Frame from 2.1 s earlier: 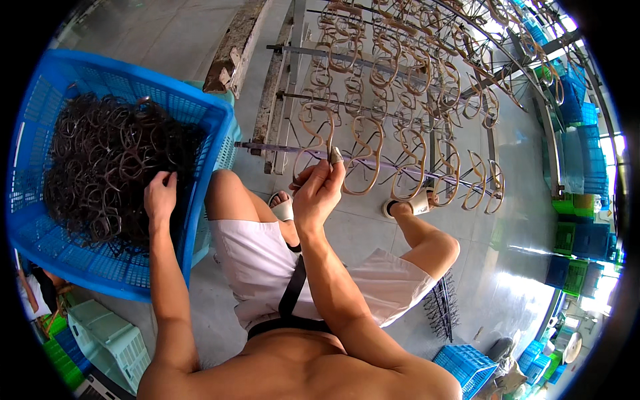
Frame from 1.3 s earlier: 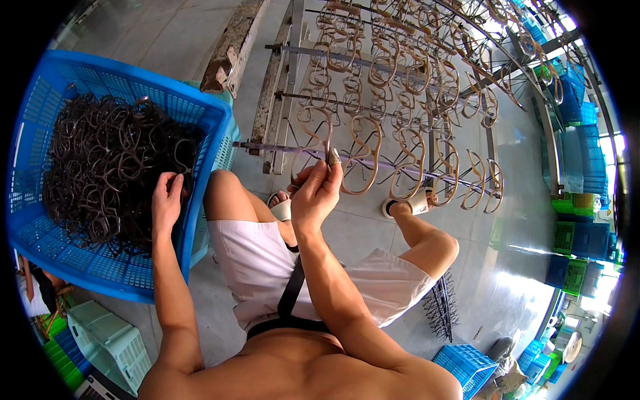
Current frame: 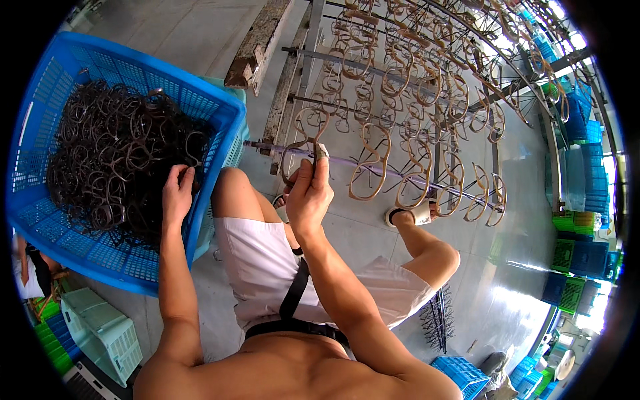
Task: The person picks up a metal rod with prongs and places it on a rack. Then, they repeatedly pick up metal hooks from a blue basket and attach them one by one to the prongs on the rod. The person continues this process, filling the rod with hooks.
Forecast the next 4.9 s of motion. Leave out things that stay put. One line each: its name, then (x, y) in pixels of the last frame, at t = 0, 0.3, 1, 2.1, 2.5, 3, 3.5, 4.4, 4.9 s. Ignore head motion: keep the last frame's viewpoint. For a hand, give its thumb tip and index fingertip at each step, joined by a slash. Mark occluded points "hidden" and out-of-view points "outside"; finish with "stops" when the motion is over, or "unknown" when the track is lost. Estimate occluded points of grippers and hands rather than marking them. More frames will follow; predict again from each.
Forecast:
brown eyeglass frame: (305, 143) (305, 145) (311, 187) hidden hidden hidden hidden hidden hidden
brown eyeglass frame: (194, 160) (194, 156) (167, 165) (502, 198) (494, 194) (490, 195) (487, 194) (503, 206) (503, 206)
brown eyeglass frame: hidden hidden hidden (384, 269) (381, 234) (402, 226) (425, 237) (471, 187) (470, 188)
left hand: (190, 168)/(188, 168) (189, 168)/(187, 167) (172, 171)/(169, 165) (374, 264)/(373, 257) (373, 256)/(379, 241) (395, 249)/(395, 240) (418, 249)/(416, 243) (170, 148)/(160, 148) (168, 173)/(161, 179)
right hand: (305, 163)/(309, 154) (303, 164)/(309, 152) (309, 199)/(319, 190) (503, 216)/(502, 212) (502, 211)/(499, 207) (496, 212)/(495, 207) (493, 210)/(493, 205) (482, 207)/(480, 201) (480, 209)/(478, 201)

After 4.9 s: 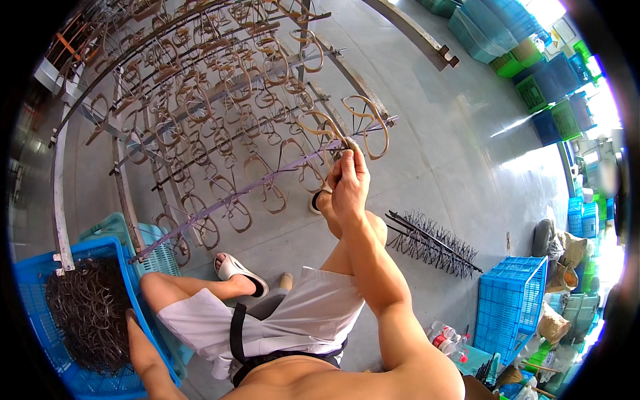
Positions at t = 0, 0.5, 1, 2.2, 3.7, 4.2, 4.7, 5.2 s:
brown eyeglass frame: hidden hidden (113, 306) (293, 149) (284, 161) (277, 167) stops
brown eyeglass frame: hidden hidden hidden (111, 293) (121, 291) (189, 286) (213, 314) (236, 184)
left hand: (133, 301)/(133, 307) (119, 303)/(125, 310) (103, 306)/(105, 303) (118, 291)/(114, 294) (141, 295)/(124, 295) (203, 280)/(224, 278) (219, 326)/(221, 328) (130, 298)/(123, 297)
right hand: (350, 151)/(343, 143) (349, 154)/(343, 146) (341, 155)/(338, 144) (317, 164)/(309, 160) (300, 173)/(299, 164) (230, 292)/(218, 272) (224, 308)/(211, 291) (269, 195)/(267, 187)

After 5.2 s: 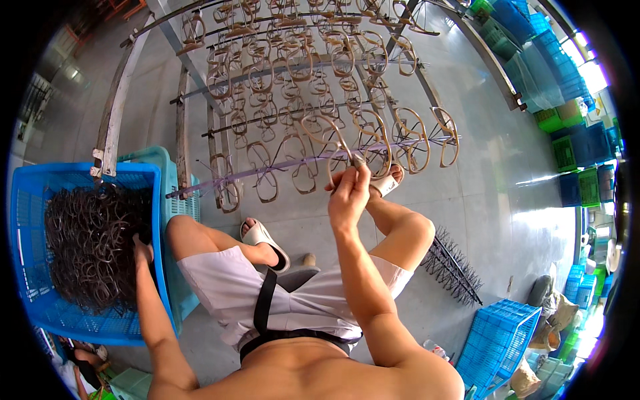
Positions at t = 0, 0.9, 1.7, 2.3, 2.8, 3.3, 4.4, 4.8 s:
brown eyeglass frame: hidden (131, 227) (145, 224) (146, 227) (147, 226) (223, 269) (284, 155) (274, 158)
left hand: (145, 234)/(137, 230) (136, 229)/(130, 219) (148, 233)/(140, 222) (149, 235)/(147, 231) (146, 237)/(145, 232) (195, 275)/(186, 241) (137, 239)/(135, 235) (146, 240)/(146, 235)
right hand: (356, 169)/(355, 162) (348, 172)/(344, 169) (337, 174)/(340, 160) (337, 173)/(340, 160) (341, 170)/(344, 162) (240, 260)/(230, 249) (298, 173)/(299, 157) (286, 176)/(285, 162)

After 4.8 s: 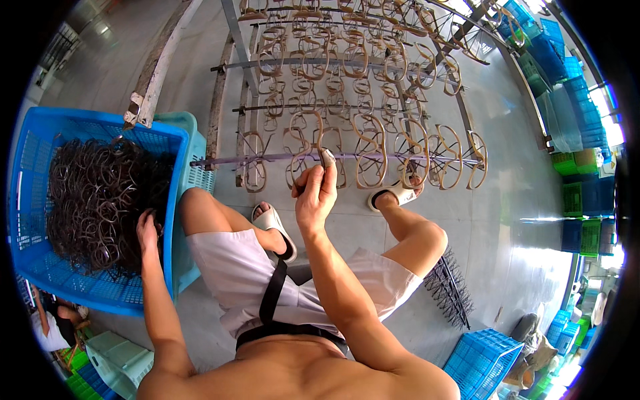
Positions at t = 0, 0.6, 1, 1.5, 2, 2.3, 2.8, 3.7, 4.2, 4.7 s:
brown eyeglass frame: hidden hidden hidden hidden hidden hidden hidden (115, 229) (166, 202) (269, 160)
left hand: (150, 211)/(151, 206) (152, 210)/(152, 206) (147, 216)/(149, 214) (136, 227)/(139, 224) (137, 227)/(140, 224) (138, 226)/(141, 222) (142, 222)/(143, 221) (113, 252)/(110, 241) (186, 257)/(181, 248) (183, 242)/(182, 235)
right hand: (318, 166)/(318, 151) (315, 167)/(317, 152) (324, 168)/(326, 156) (310, 172)/(307, 175) (313, 172)/(310, 176) (301, 169)/(303, 168) (311, 170)/(312, 168) (161, 211)/(172, 192) (186, 199)/(177, 206) (282, 181)/(267, 182)

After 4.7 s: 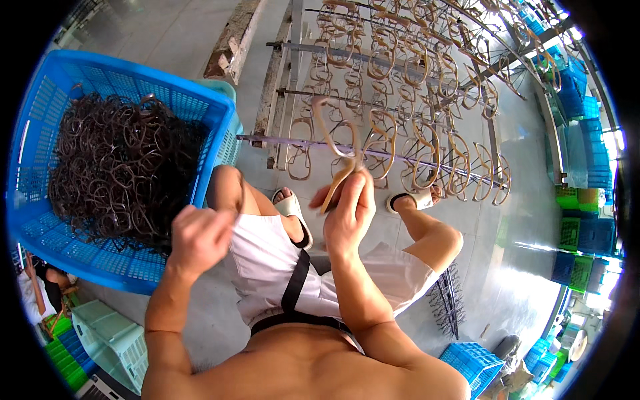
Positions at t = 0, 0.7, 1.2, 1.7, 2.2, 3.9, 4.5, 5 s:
brown eyeglass frame: (338, 148) (333, 138) (336, 139) (332, 136) (311, 135) hidden hidden hidden
brown eyeglass frame: hidden (152, 183) (158, 194) (168, 203) hidden hidden hidden hidden
left hand: (222, 219)/(224, 211) (143, 191)/(141, 184) (149, 192)/(149, 186) (159, 194)/(159, 190) (245, 144)/(252, 139) unknown
right hand: (349, 171)/(331, 169) (340, 152)/(338, 147) (340, 153)/(337, 149) (339, 150)/(333, 150) (315, 150)/(327, 134) unknown

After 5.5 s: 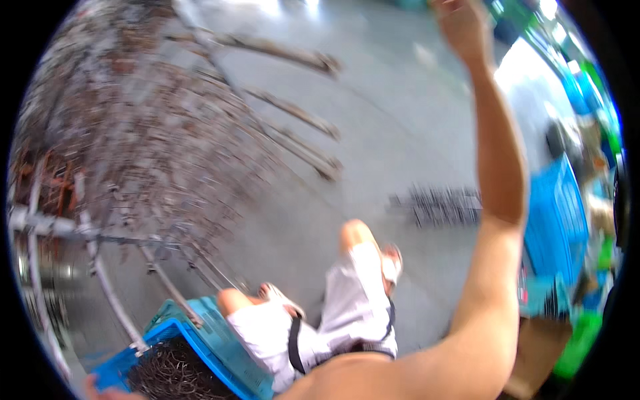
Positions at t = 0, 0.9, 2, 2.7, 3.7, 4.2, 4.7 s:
black pronged rod: hidden (460, 201) (456, 209) (297, 214) (258, 241) (248, 260) (248, 260)
left hand: (125, 368)/(111, 360) (395, 200)/(393, 192) (381, 164)/(386, 159) (198, 301)/(189, 300) (211, 305)/(201, 307) (225, 377)/(211, 387) (203, 381)/(200, 387)
right hand: (432, 39)/(440, 33) (495, 204)/(492, 201) (491, 242)/(491, 240) (375, 155)/(373, 149) (331, 155)/(327, 147) (304, 277)/(300, 267) (246, 374)/(236, 365)

